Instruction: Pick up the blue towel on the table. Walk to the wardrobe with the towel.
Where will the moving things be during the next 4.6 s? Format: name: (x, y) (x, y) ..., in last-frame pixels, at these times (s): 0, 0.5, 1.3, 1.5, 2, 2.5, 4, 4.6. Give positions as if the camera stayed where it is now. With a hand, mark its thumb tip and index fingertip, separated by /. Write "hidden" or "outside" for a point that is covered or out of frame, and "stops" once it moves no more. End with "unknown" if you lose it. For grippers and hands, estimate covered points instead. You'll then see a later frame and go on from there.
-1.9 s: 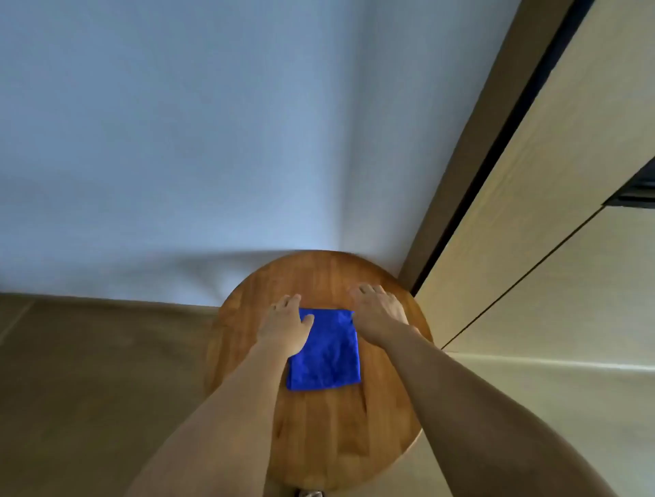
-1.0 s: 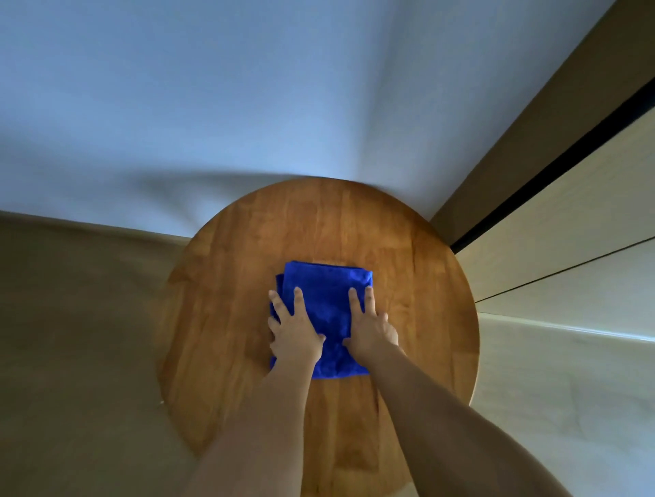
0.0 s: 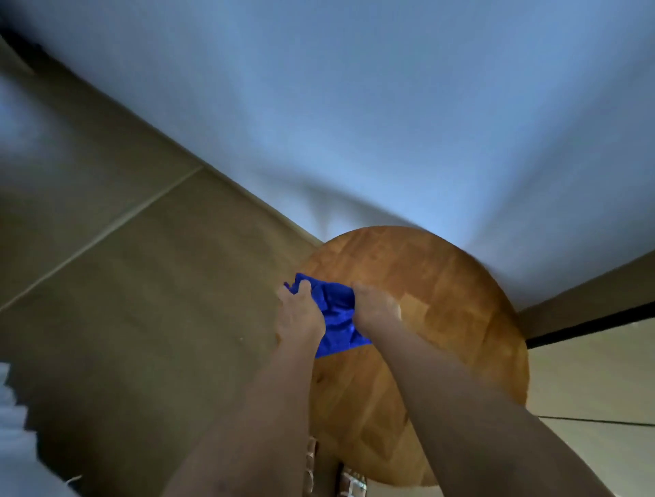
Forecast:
blue towel: (335, 314) (206, 303) (17, 258) (10, 215) outside outside outside outside
left hand: (302, 309)/(306, 289) (149, 308)/(152, 293) outside outside outside outside outside outside
right hand: (364, 305)/(355, 294) (216, 287)/(209, 273) (8, 232)/(2, 219) (3, 187)/outside outside outside outside outside

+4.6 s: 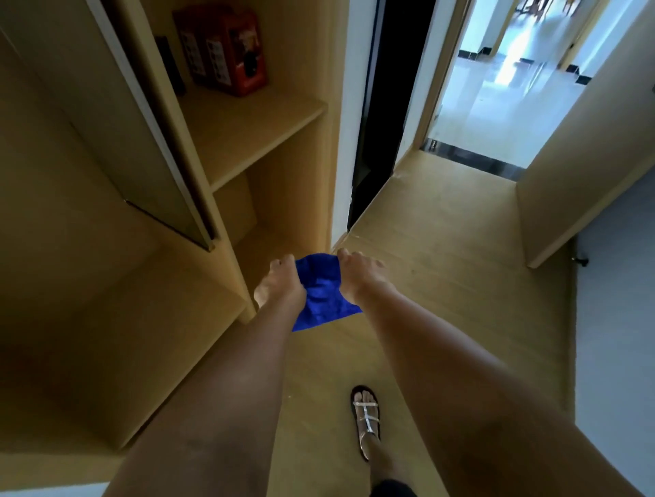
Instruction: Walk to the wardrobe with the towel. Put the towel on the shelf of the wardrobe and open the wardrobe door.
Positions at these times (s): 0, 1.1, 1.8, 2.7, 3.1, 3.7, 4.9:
blue towel: (322, 291) (252, 118) (226, 132) (236, 135) stops
framed wardrobe mirror door: (102, 108) (102, 108) (102, 108) (102, 108) (66, 50) (94, 62) (150, 46)
left hand: (296, 283)/(290, 262) (233, 114)/(217, 98) (234, 151)/(214, 133) (175, 144)/(149, 136) (179, 156)/(144, 135) (184, 152)/(175, 146) (268, 181)/(284, 180)
right hand: (351, 276)/(343, 253) (275, 108)/(260, 77) (259, 146)/(241, 135) (173, 113)/(164, 115) (164, 135)/(147, 115) (178, 136)/(171, 124) (269, 162)/(266, 167)

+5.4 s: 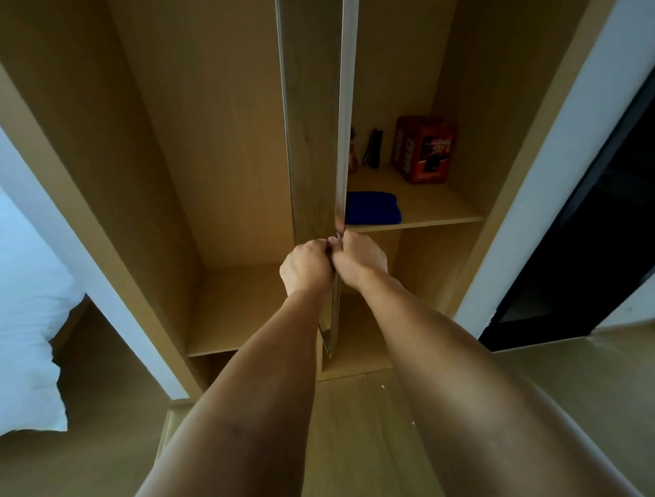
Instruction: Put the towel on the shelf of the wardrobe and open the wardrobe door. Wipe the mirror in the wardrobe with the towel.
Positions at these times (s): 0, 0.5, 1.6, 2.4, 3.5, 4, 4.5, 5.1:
blue towel: (370, 208) (370, 208) (370, 208) (370, 208) (370, 208) (387, 206) (400, 217) (365, 283)
framed wardrobe mirror door: (315, 149) (324, 135) (314, 108) (307, 114) stops
left hand: (324, 242)/(331, 252) (347, 248)/(356, 252) (266, 224)/(239, 197) (249, 225)/(223, 192) (322, 233)/(321, 234) (349, 237)/(348, 237) (372, 230)/(365, 237) (357, 239)/(358, 249)
right hand: (332, 232)/(336, 242) (364, 225)/(368, 227) (383, 202)/(398, 195) (365, 194)/(397, 174) (393, 210)/(394, 198) (394, 222)/(388, 208) (384, 227)/(394, 217) (354, 244)/(356, 252)

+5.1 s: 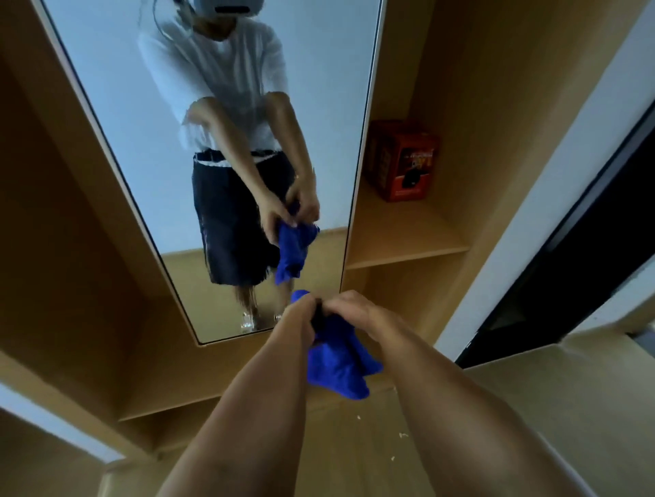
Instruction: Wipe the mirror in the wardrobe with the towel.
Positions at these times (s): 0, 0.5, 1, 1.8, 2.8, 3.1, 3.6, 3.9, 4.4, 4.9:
blue towel: (336, 354) (307, 293) (291, 299) (261, 207) outside outside outside outside outside outside
framed wardrobe mirror door: (235, 143) (235, 143) (235, 143) (235, 143) outside outside outside outside outside outside
left hand: (324, 297)/(326, 307) (298, 278)/(300, 284) (280, 271)/(267, 277) (262, 195)/(279, 202) outside outside outside outside outside outside
right hand: (319, 310)/(322, 320) (327, 251)/(310, 285) (283, 270)/(297, 281) (247, 173)/(243, 193) outside unknown

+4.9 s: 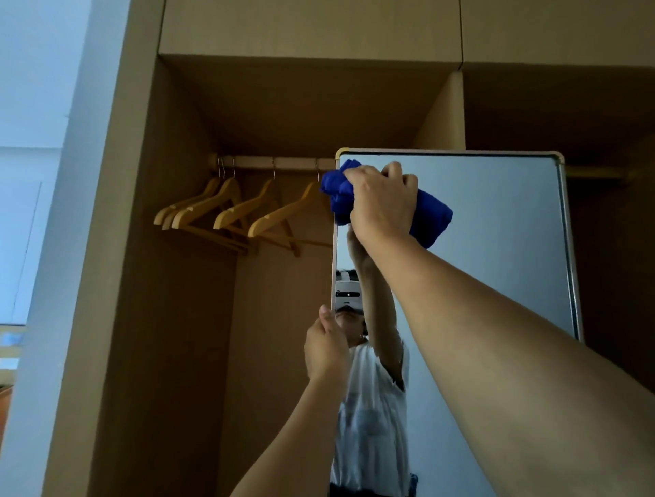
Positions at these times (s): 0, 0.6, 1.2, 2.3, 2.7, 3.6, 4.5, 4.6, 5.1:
blue towel: (386, 205) (404, 186) (382, 183) (381, 179) (391, 216) (467, 193) (545, 246) (548, 270) (494, 218)
framed wardrobe mirror door: (453, 364) (455, 357) (455, 353) (455, 347) (457, 353) (454, 351) (452, 356) (450, 354) (456, 352)
left hand: (321, 304)/(335, 326) (322, 305)/(333, 330) (323, 304)/(344, 334) (322, 306)/(344, 331) (319, 307)/(343, 338) (318, 305)/(341, 331) (318, 305)/(329, 324) (318, 305)/(328, 324) (319, 304)/(341, 333)
right hand: (360, 189)/(358, 177) (382, 169)/(380, 153) (357, 173)/(349, 146) (354, 171)/(346, 146) (365, 215)/(357, 193) (445, 181)/(444, 155) (533, 230)/(551, 211) (530, 257)/(547, 235) (475, 213)/(484, 181)

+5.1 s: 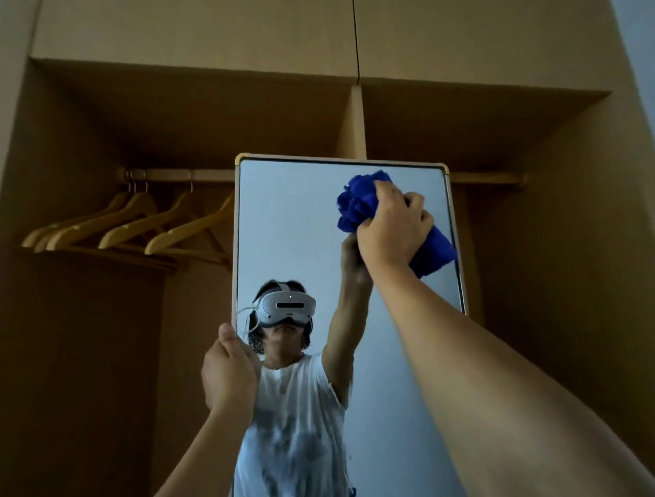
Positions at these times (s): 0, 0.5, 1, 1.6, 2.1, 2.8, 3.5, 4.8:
blue towel: (389, 222) (360, 281) (319, 250) (300, 284) (298, 385) (313, 340) (343, 360) (422, 278)
framed wardrobe mirror door: (348, 359) (351, 375) (355, 377) (356, 389) (359, 389) (361, 386) (354, 386) (352, 391)
left hand: (219, 321)/(246, 349) (217, 322)/(242, 346) (222, 321)/(243, 352) (223, 340)/(239, 370) (214, 352)/(246, 366) (208, 346)/(247, 364) (215, 354)/(234, 364) (214, 354)/(242, 378)
right hand: (373, 219)/(378, 188) (340, 287)/(336, 248) (296, 256)/(286, 221) (277, 293)/(264, 259) (263, 386)/(248, 362) (288, 353)/(268, 326) (324, 377)/(304, 353) (410, 277)/(431, 241)

